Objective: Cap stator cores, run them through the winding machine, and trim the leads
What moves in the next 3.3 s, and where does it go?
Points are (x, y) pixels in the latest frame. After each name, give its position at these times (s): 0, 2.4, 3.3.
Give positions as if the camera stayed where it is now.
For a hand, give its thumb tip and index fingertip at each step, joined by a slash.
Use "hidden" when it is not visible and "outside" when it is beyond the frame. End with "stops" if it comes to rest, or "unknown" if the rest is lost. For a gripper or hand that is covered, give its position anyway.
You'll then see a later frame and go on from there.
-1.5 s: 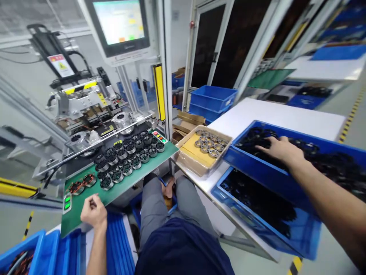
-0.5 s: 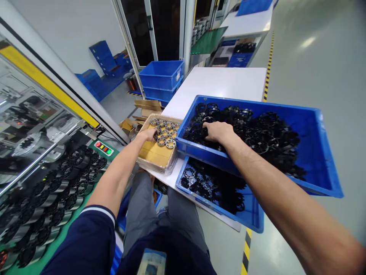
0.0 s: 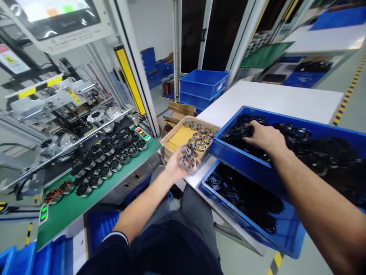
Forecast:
steel stator core: (186, 161) hidden (144, 183)
steel stator core: (190, 152) hidden (147, 198)
black plastic end cap: hidden (155, 192) (149, 182)
black plastic end cap: hidden (164, 196) (155, 199)
right hand: (241, 135)/(248, 129) (150, 207)/(155, 183) (146, 210)/(157, 199)

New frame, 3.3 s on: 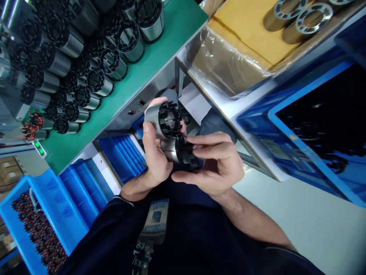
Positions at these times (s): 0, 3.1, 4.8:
steel stator core: (158, 121) (186, 161) (183, 141)
steel stator core: (169, 149) (190, 143) (184, 165)
black plastic end cap: (170, 119) hidden (171, 137)
left hand: (143, 114)/(164, 96) (183, 136)/(197, 144) (176, 142)/(182, 128)
right hand: (168, 171)/(191, 152) (263, 118)/(275, 105) (196, 171)/(211, 135)

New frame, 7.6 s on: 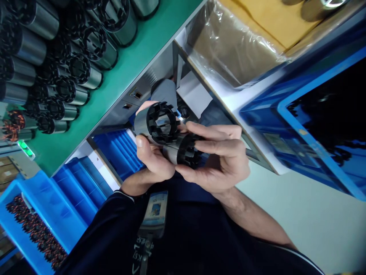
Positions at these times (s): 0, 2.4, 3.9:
steel stator core: (152, 123) outside outside
black plastic end cap: (163, 122) outside outside
left hand: (145, 137)/(193, 107) outside outside

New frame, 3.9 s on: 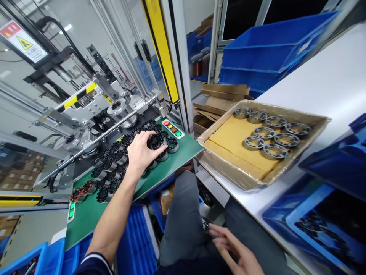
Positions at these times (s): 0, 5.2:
steel stator core: (156, 142) (165, 157)
left hand: (165, 145)/(156, 136) (179, 216)/(189, 201)
right hand: (215, 239)/(208, 228) (203, 245)/(202, 216)

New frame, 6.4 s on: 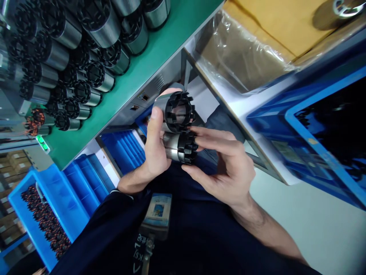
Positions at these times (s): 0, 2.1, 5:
steel stator core: (169, 109) (193, 165) (188, 138)
steel stator core: (172, 146) (194, 144) (186, 171)
black plastic end cap: (180, 111) hidden (175, 135)
left hand: (160, 101)/(181, 92) (188, 135)/(206, 144) (188, 152)/(202, 121)
right hand: (179, 165)/(192, 139) (287, 120)/(290, 106) (200, 163)/(233, 134)

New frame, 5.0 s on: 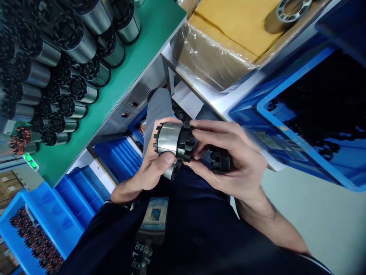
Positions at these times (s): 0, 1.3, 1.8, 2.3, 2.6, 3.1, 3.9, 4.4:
steel stator core: (169, 139) (176, 146) (152, 126) (129, 132) (123, 136) (118, 137) (135, 133) (107, 128)
steel stator core: (170, 170) (168, 177) (170, 156) (156, 151) (151, 150) (144, 150) (149, 155) hidden
black plastic end cap: (157, 137) (164, 144) hidden hidden hidden hidden hidden hidden
black plastic end cap: (186, 142) (188, 150) (166, 124) (138, 130) (132, 135) (127, 136) (145, 130) (92, 134)
black plastic end cap: (220, 160) (215, 162) (221, 149) (170, 150) (164, 153) (161, 151) (159, 154) hidden
left hand: (168, 152)/(180, 122) (175, 158)/(188, 134) (133, 128)/(178, 117) (175, 116)/(196, 118) (121, 139)/(158, 132) (109, 143)/(142, 133) (124, 131)/(147, 123) (114, 148)/(111, 107)
right hand: (183, 161)/(196, 130) (176, 170)/(193, 142) (275, 163)/(229, 150) (160, 171)/(176, 145) (163, 170)/(168, 141) (157, 169)/(164, 140) (171, 163)/(161, 137) (192, 137)/(183, 107)

